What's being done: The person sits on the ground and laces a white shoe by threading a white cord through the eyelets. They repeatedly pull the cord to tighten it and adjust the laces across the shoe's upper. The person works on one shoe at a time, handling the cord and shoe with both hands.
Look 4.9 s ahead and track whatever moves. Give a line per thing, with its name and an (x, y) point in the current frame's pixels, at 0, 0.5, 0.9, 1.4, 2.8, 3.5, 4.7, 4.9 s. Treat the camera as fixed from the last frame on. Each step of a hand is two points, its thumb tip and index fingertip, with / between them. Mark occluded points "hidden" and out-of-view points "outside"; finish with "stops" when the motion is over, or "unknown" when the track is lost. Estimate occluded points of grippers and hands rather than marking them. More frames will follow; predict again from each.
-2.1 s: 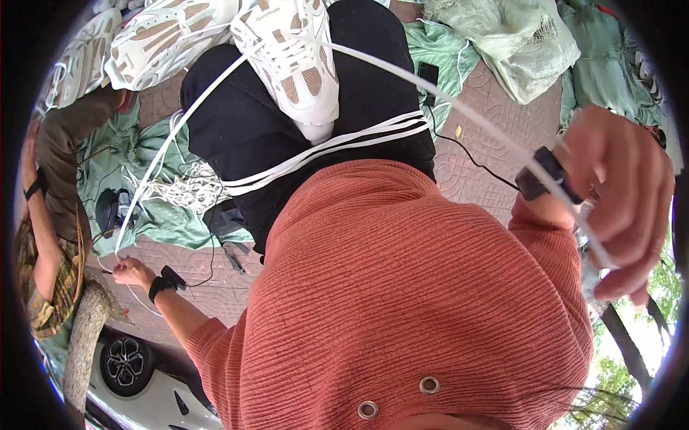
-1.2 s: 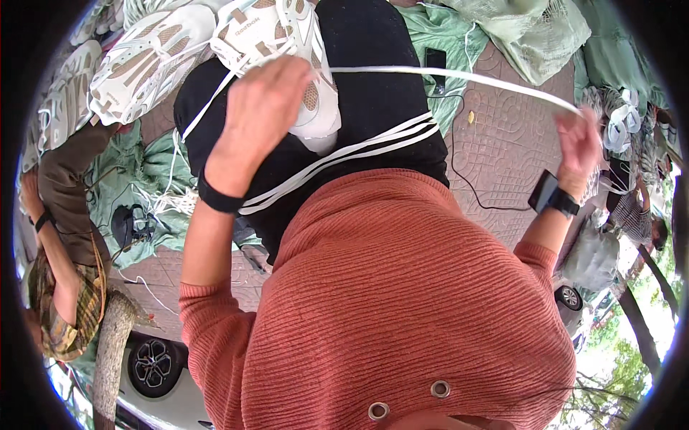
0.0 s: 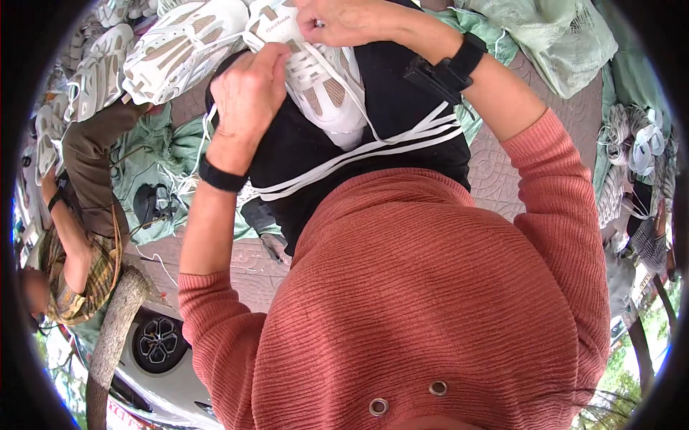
white and tan shoe upper: (312, 73) (311, 70) (308, 66) (317, 53) (326, 61) (325, 64) (297, 70) (297, 65)
white shoelace: (308, 62) (297, 60) (300, 54) (305, 43) (295, 53) (297, 57) (288, 54) (286, 46)
left hand: (279, 59)/(280, 52) (261, 50)/(262, 61) (215, 102)/(221, 105) (133, 233)/(129, 224) (270, 61)/(271, 66) (268, 53)/(275, 60) (267, 80)/(253, 62) (251, 66)/(243, 58)
right hand: (315, 29)/(321, 30) (308, 37)/(306, 28) (311, 20)/(300, 26) (590, 61)/(582, 49) (280, 41)/(275, 42) (280, 48)/(274, 43) (260, 49)/(254, 46) (249, 13)/(243, 17)

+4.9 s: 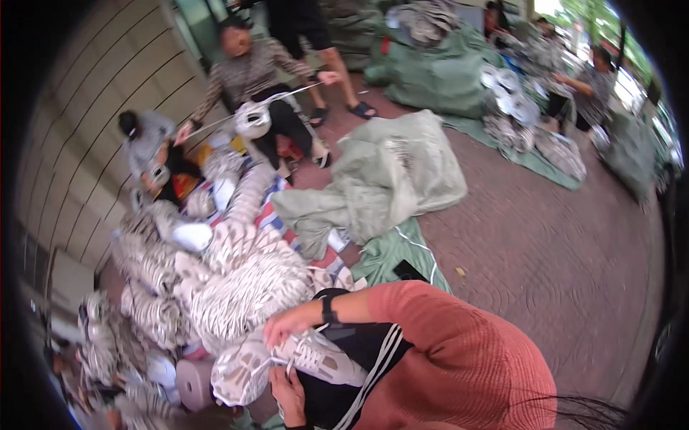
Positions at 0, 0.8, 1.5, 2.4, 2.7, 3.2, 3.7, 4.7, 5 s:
white shoelace: (301, 353) (304, 339) (312, 345) (316, 343) (315, 344) (293, 353) (280, 359) (280, 357) (280, 372)
left hand: (291, 370)/(284, 367) (297, 360)/(290, 356) (242, 396)/(242, 393) (305, 343)/(300, 338) (302, 343)/(299, 343) (136, 427)/outside (179, 409)/(182, 403) (157, 421)/(157, 418) outside
right hand: (272, 345)/(270, 346) (308, 130)/(299, 136) (418, 226)/(413, 223) (316, 334)/(315, 333) (300, 333)/(283, 317) (301, 326)/(291, 323) (310, 344)/(311, 342) (311, 359)/(298, 360) (319, 390)/(318, 388)

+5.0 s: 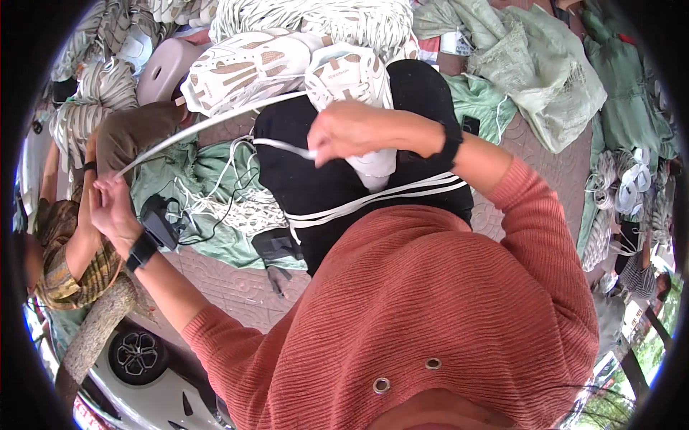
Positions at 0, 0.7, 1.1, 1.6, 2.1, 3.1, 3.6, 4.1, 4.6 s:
white and tan shoe upper: (351, 91) (351, 91) (351, 91) (358, 112) (359, 113) (362, 109) (364, 111) (367, 115) (363, 111)
white shoelace: (291, 99) (359, 87) (359, 93) (357, 99) (345, 109) (355, 98) (353, 85) (367, 76) (317, 95)
left hand: (90, 189)/(96, 185) (265, 117)/(273, 114) (314, 100)/(318, 108) (317, 101)/(318, 110) (322, 100)/(325, 106) (337, 135)/(325, 116) (331, 95)/(324, 91) (347, 73)/(352, 62) (209, 195)/(206, 217)
right hand: (327, 158)/(326, 153) (538, 101)/(531, 98) (559, 80)/(560, 76) (367, 31)/(366, 38) (330, 86)/(323, 79) outside outside (400, 60)/(394, 70) (380, 91)/(378, 100)

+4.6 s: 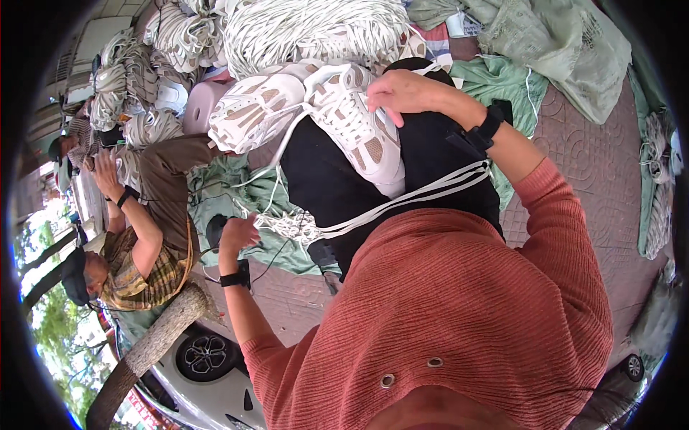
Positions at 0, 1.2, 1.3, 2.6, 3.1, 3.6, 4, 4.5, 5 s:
white and tan shoe upper: (355, 125) (365, 131) (366, 132) (354, 128) (366, 140) (351, 125) (351, 125) (355, 128) (361, 128)
white shoelace: (336, 112) (354, 114) (355, 114) (314, 107) (274, 129) (324, 107) (348, 101) (337, 115) (344, 116)
left hand: (255, 215)/(254, 234) (344, 98)/(343, 90) (344, 99)/(343, 90) (164, 162)/(165, 158) (159, 133)/(161, 136) (264, 175)/(266, 165) (318, 120)/(319, 119) (320, 115)/(320, 115) (326, 116)/(325, 118)
right hand: (371, 100)/(376, 108) (366, 100)/(372, 108) (367, 100)/(373, 110) (353, 98)/(352, 94) (323, 113)/(322, 109) (421, 13)/(407, 11) (471, 11)/(461, 9) (329, 94)/(328, 95) (337, 107)/(329, 106)

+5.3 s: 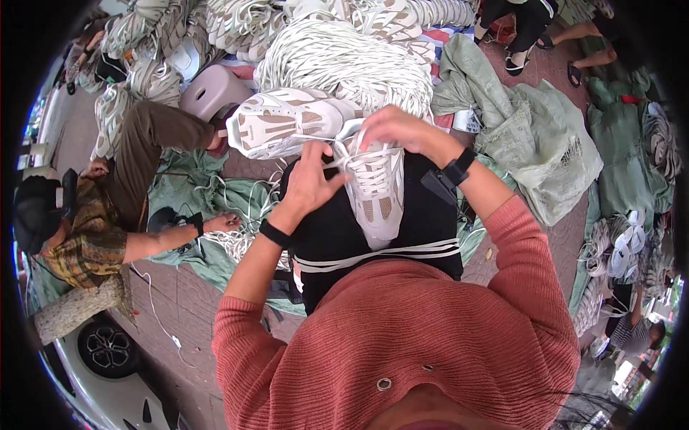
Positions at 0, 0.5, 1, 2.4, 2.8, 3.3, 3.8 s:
left hand: (342, 171)/(333, 162) (334, 155)/(336, 150) (370, 147)/(371, 143) (374, 153)/(380, 146) (377, 146)/(381, 140) (255, 167)/(269, 149) outside/(444, 427)
right hand: (364, 137)/(362, 139) (431, 108)/(429, 117) (393, 150)/(393, 160) (392, 152)/(393, 154) (394, 146)/(390, 127) (410, 144)/(399, 129) (398, 216)/(373, 187)

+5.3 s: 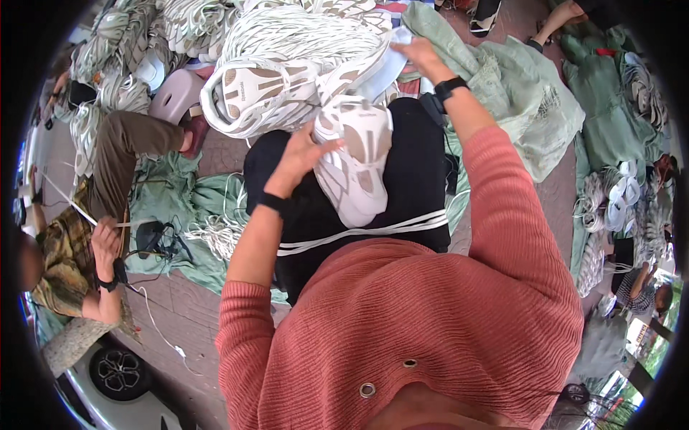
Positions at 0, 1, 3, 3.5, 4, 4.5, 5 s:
white and tan shoe upper: (368, 73) (313, 79) (242, 124) (234, 128) (252, 125) (261, 140) (265, 90)
stack of unlaced shoe uppers: (355, 156) (343, 164) (336, 165) (338, 172) (340, 175) (332, 161) (332, 174)
left hand: (339, 144)/(329, 126) (336, 144)/(295, 122) (303, 135)/(306, 119) (291, 145)/(299, 130) (301, 141)/(313, 112) (243, 177)/(218, 164) (217, 79)/(212, 76)
right hand: (388, 41)/(393, 48) (294, 37)/(298, 36) (327, 118)/(336, 98) (336, 128)/(344, 103) (323, 132)/(330, 114) (318, 123)/(321, 92) (306, 132)/(311, 118)

